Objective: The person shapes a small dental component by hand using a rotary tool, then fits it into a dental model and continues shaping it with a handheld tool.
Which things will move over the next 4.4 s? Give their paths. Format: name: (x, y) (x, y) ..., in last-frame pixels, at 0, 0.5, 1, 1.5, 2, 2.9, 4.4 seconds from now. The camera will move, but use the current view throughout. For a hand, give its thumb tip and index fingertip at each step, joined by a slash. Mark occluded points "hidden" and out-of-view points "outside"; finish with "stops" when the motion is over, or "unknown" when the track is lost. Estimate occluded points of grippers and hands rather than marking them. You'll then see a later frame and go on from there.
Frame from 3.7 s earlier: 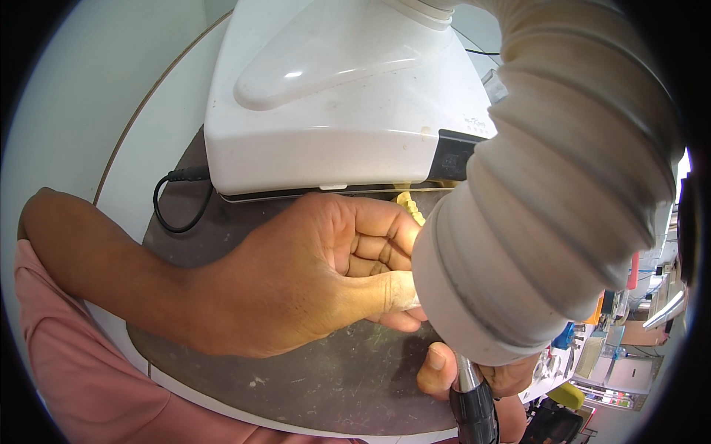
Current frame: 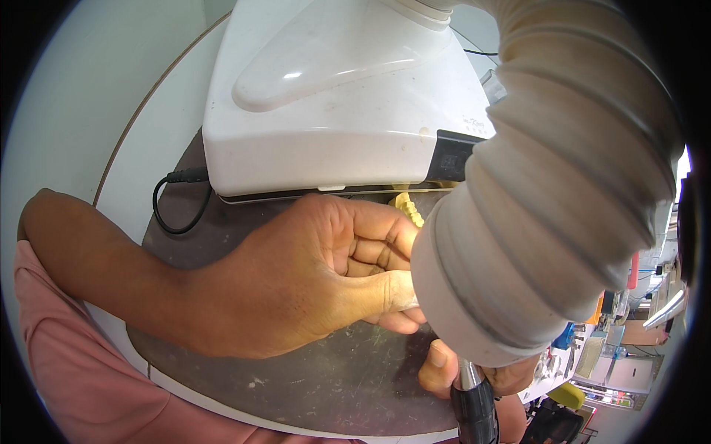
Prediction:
left hand: (428, 297)/(445, 293) (430, 296)/(433, 287) (435, 291)/(436, 286) (420, 293)/(420, 284) (426, 294)/(433, 288) (429, 295)/(445, 293) (433, 296)/(443, 297)

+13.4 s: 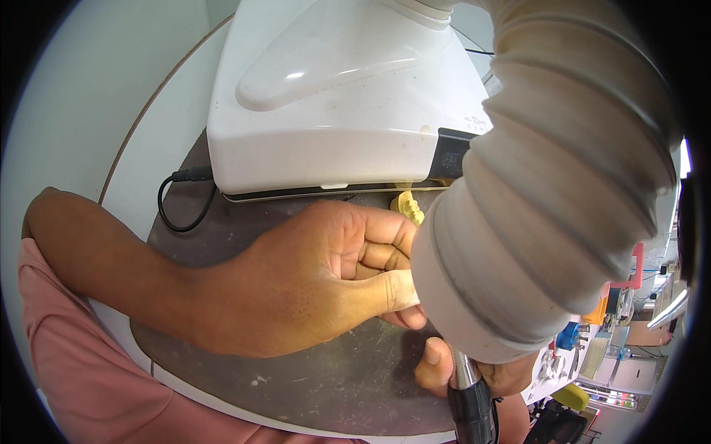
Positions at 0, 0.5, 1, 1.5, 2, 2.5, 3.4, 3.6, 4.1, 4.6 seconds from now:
right hand: (426, 354)/(458, 330) (424, 355)/(459, 331) (418, 351)/(459, 328) (414, 350)/(460, 326) (408, 349)/(461, 324) (409, 353)/(460, 324) (404, 354)/(462, 326) (404, 356)/(464, 323) (407, 357)/(463, 326) (415, 348)/(474, 322)

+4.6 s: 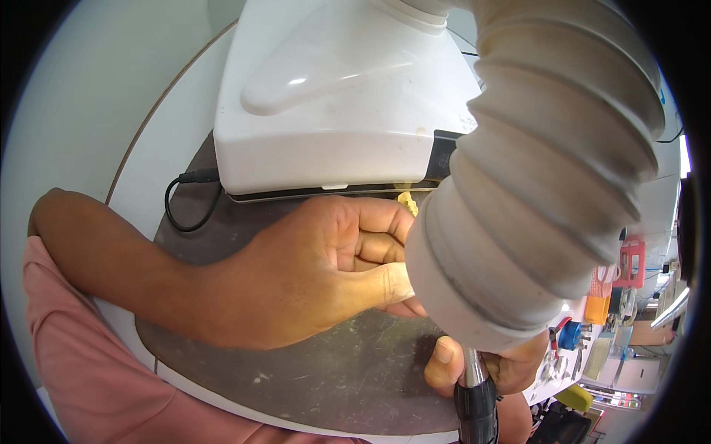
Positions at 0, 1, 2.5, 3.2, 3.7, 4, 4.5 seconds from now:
right hand: (415, 345)/(474, 319) (412, 349)/(457, 324) (408, 355)/(439, 328) (408, 355)/(435, 327) (421, 353)/(425, 333) (418, 357)/(420, 335) (417, 350)/(425, 326)

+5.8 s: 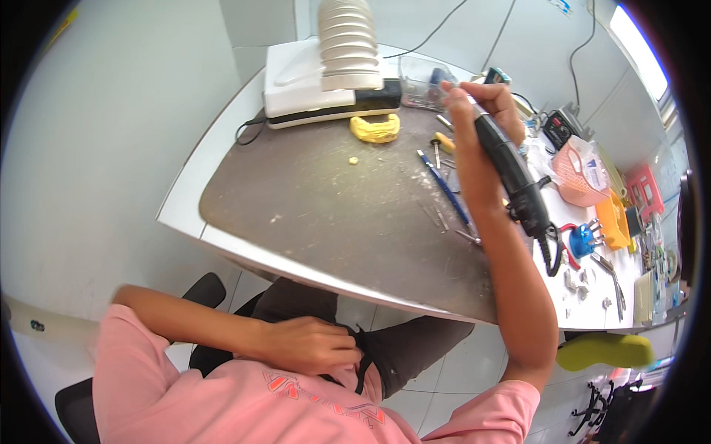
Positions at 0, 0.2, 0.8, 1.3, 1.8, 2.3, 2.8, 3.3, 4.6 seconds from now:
black rotary handpiece: (505, 161) (470, 183) (428, 215) (485, 181) (464, 186) (468, 185) (466, 178) (451, 192) (451, 164)
small yellowish dental component: (353, 161) (353, 161) (353, 161) (353, 161) (353, 161) hidden hidden hidden (367, 127)
left hand: (340, 366)/(350, 358) (371, 314)/(368, 307) (405, 323)/(391, 317) (357, 354)/(357, 344) (192, 196)/(199, 184) (350, 165)/(353, 154) (347, 157)/(350, 150) (326, 153)/(338, 149) (359, 129)/(367, 129)
right hand: (456, 93)/(462, 95) (414, 111)/(424, 107) (372, 162)/(386, 143) (433, 123)/(437, 122) (402, 134)/(409, 130) (415, 129)/(418, 129) (400, 120)/(407, 126) (390, 147)/(390, 146) (397, 127)/(406, 120)

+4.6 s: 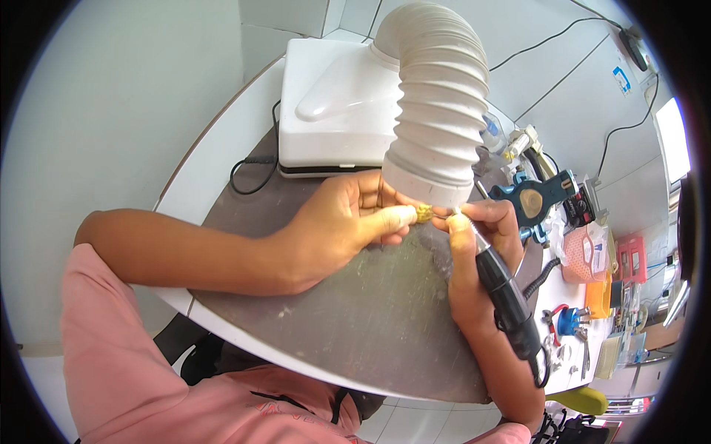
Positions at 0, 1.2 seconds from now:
black rotary handpiece: (501, 289) (474, 312)
right hand: (456, 221)/(466, 211) (419, 280)/(420, 247)

